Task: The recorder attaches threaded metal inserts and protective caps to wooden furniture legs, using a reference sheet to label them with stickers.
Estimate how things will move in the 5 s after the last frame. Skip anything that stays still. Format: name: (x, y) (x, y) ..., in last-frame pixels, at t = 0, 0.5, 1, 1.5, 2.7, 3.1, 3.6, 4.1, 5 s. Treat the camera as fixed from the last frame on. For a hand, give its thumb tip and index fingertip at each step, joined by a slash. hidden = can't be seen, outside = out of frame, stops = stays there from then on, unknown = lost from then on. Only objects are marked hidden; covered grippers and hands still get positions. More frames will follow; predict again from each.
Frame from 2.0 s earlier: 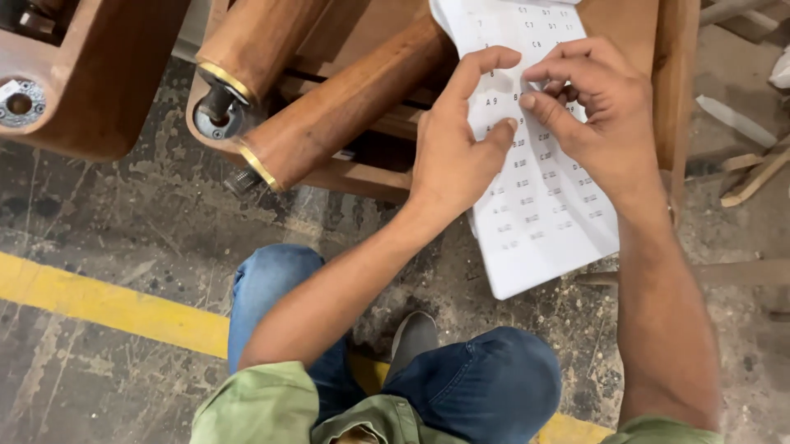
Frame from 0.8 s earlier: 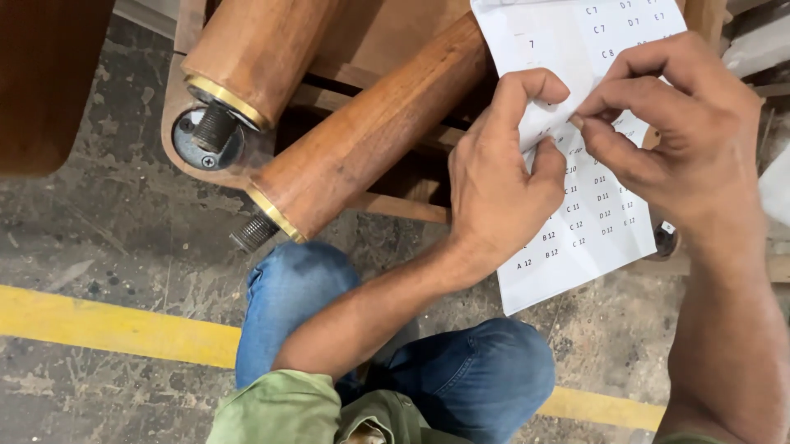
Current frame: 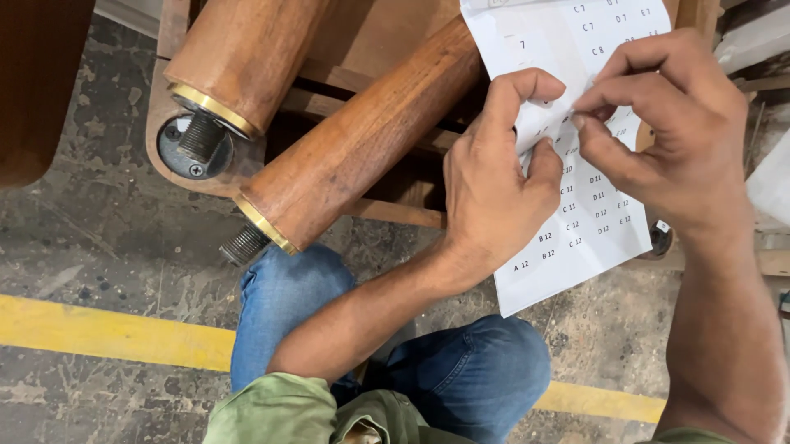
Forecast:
white printed label sheet: (568, 141) (566, 141) (569, 144) (574, 146) (573, 146) (571, 150) (518, 50) stops
small white B sticker: (567, 120) (570, 123) (574, 125) (586, 124) (634, 115) (640, 165) (659, 257) (719, 338) (742, 397)
left hand: (547, 144)/(546, 90) (548, 149)/(547, 90) (550, 150)/(549, 88) (556, 147)/(554, 90) (552, 151)/(552, 91) (572, 167)/(566, 107) (670, 263)/(687, 217) (576, 382)/(583, 374) (476, 314)/(463, 301)
right hand: (588, 118)/(596, 102) (584, 128)/(596, 111) (585, 129)/(604, 116) (596, 123)/(643, 84) (658, 120)/(697, 93) (661, 171)/(734, 124) (660, 266)/(718, 230) (748, 349)/outside (762, 419)/outside

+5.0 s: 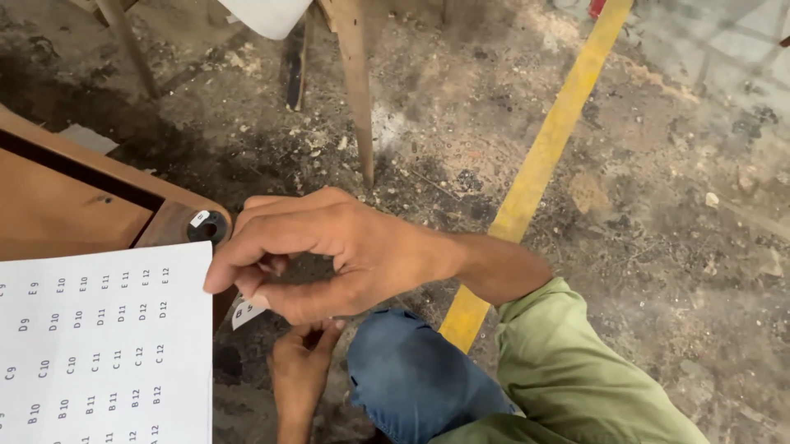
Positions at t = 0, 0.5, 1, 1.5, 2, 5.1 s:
small white B sticker: (247, 312) hidden hidden hidden hidden outside
tiny white paper scrap: hidden hidden hidden (296, 263) (306, 302) hidden
left hand: (336, 323)/(329, 324) (320, 318)/(320, 315) (323, 310)/(319, 302) (306, 278)/(298, 272) (314, 317)/(300, 288) outside
right hand: (264, 304)/(228, 285) outside unknown

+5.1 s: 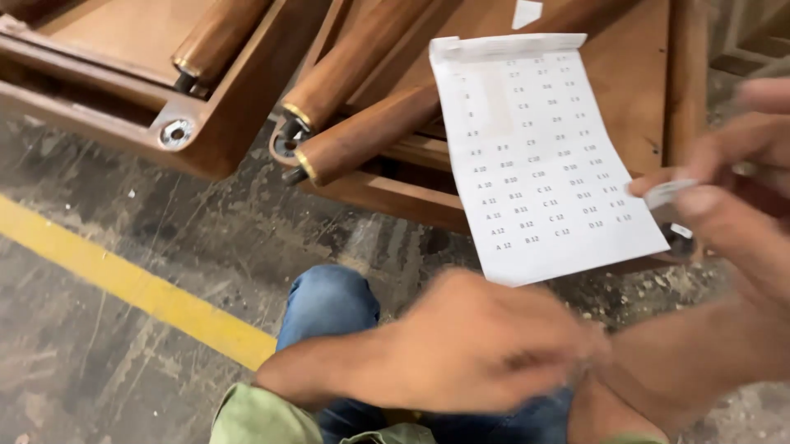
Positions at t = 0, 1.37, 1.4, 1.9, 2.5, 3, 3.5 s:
small white B sticker: (669, 192) (621, 225) (621, 226) (666, 230) (696, 360) (603, 385) hidden
tiny white paper scrap: hidden hidden hidden (591, 171) (576, 197) (584, 228) (536, 241)
left hand: (564, 360)/(585, 348) (594, 229)/(565, 172) (595, 230)/(563, 176) (550, 174)/(508, 171) (546, 201)/(522, 148) (554, 226)/(542, 164) (532, 241)/(532, 170)
right hand: (697, 193)/(744, 91) (629, 230)/(647, 185) (630, 230)/(649, 180) (693, 232)/(685, 220) (703, 375)/(712, 365) (608, 393)/(618, 380) (648, 398)/(664, 391)

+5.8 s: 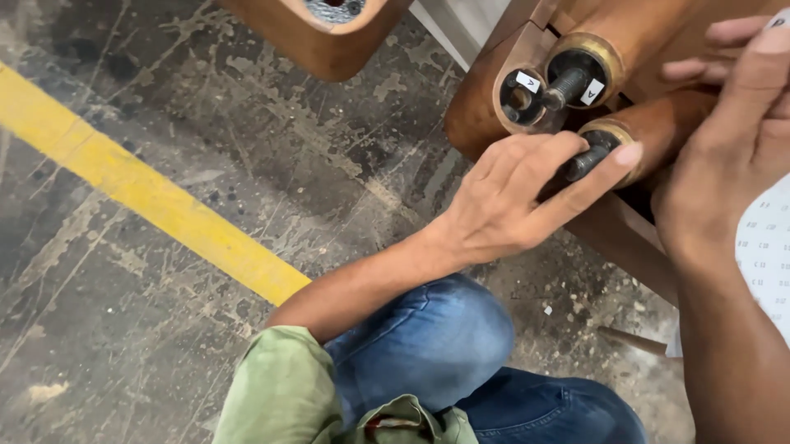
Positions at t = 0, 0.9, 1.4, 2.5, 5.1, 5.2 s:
wooden leg with brass ring and bolt: (667, 130) (639, 159) (627, 153) (647, 179) (598, 156) (602, 154)
small white B sticker: (778, 21) (680, 53) hidden hidden hidden hidden
left hand: (567, 168)/(630, 155) (595, 235)/(633, 165) (544, 240)/(570, 221) (599, 238)/(620, 236) (541, 176)/(577, 156) (544, 179)/(574, 157)
right hand: outside/(743, 97) (713, 82)/(672, 85) (706, 77)/(632, 117) (737, 74)/(674, 111) unknown

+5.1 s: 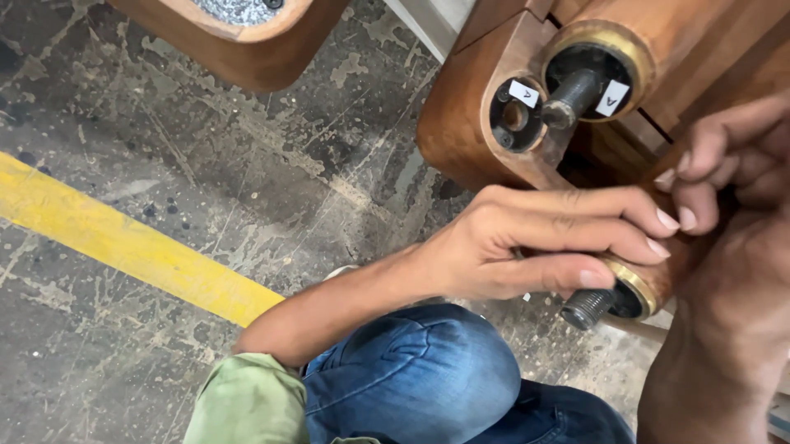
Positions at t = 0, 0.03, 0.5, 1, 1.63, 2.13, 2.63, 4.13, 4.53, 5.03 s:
wooden leg with brass ring and bolt: (673, 253) (681, 255) (633, 254) (658, 175) (684, 185) (722, 118) (712, 125) (742, 151) (748, 156) (750, 162)
small white B sticker: hidden hidden (768, 86) outside (738, 189) (688, 274) (678, 260) (682, 275) (669, 287) (666, 288)
left hand: (596, 276)/(646, 253) (602, 283)/(643, 257) (657, 343)/(682, 257) (538, 257)/(663, 252) (637, 282)/(661, 191) (621, 236)/(684, 180) (615, 237)/(683, 202) (625, 238)/(719, 225) (623, 253)/(721, 231) (659, 265)/(720, 228)

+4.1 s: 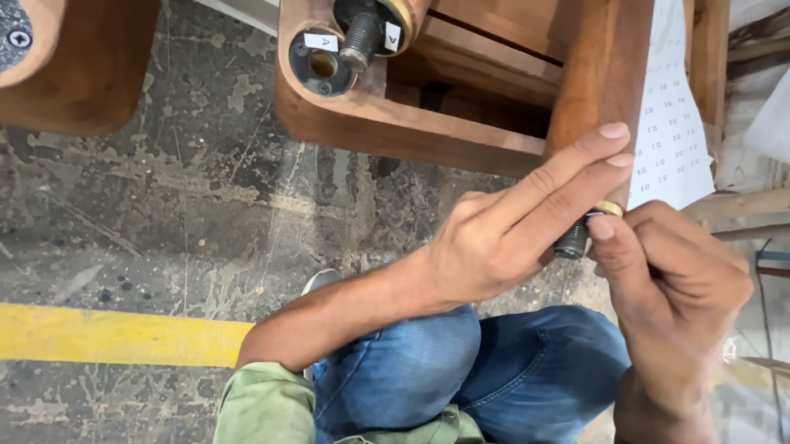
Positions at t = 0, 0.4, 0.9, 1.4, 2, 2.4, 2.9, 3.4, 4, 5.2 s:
white printed label sheet: (667, 117) (667, 117) (667, 117) (667, 117) (667, 117) (667, 117) (667, 117) (667, 117) (667, 117) (616, 146)
wooden leg with brass ring and bolt: (602, 86) (611, 88) (614, 93) (626, 99) (636, 111) (620, 112) (606, 111) (613, 108) (644, 110) (626, 82)
small white B sticker: (595, 215) (595, 221) (592, 225) (594, 230) (599, 233) (594, 232) (586, 231) (588, 231) (590, 229) hidden
left hand: (536, 196)/(602, 167) (541, 209)/(606, 171) (574, 211)/(605, 168) (578, 204)/(615, 169) (556, 217)/(620, 179) (546, 211)/(610, 193) (532, 210)/(603, 183) (545, 212)/(607, 181) (582, 225)/(618, 174) (548, 169)/(569, 113)
right hand: (596, 218)/(609, 255) (592, 238)/(606, 241) (600, 244)/(627, 223) (599, 250)/(621, 238) (602, 246)/(641, 224) (599, 243)/(635, 228) (590, 245)/(622, 223) (586, 240)/(612, 216) (629, 254)/(661, 232) (651, 40)/(653, 17)

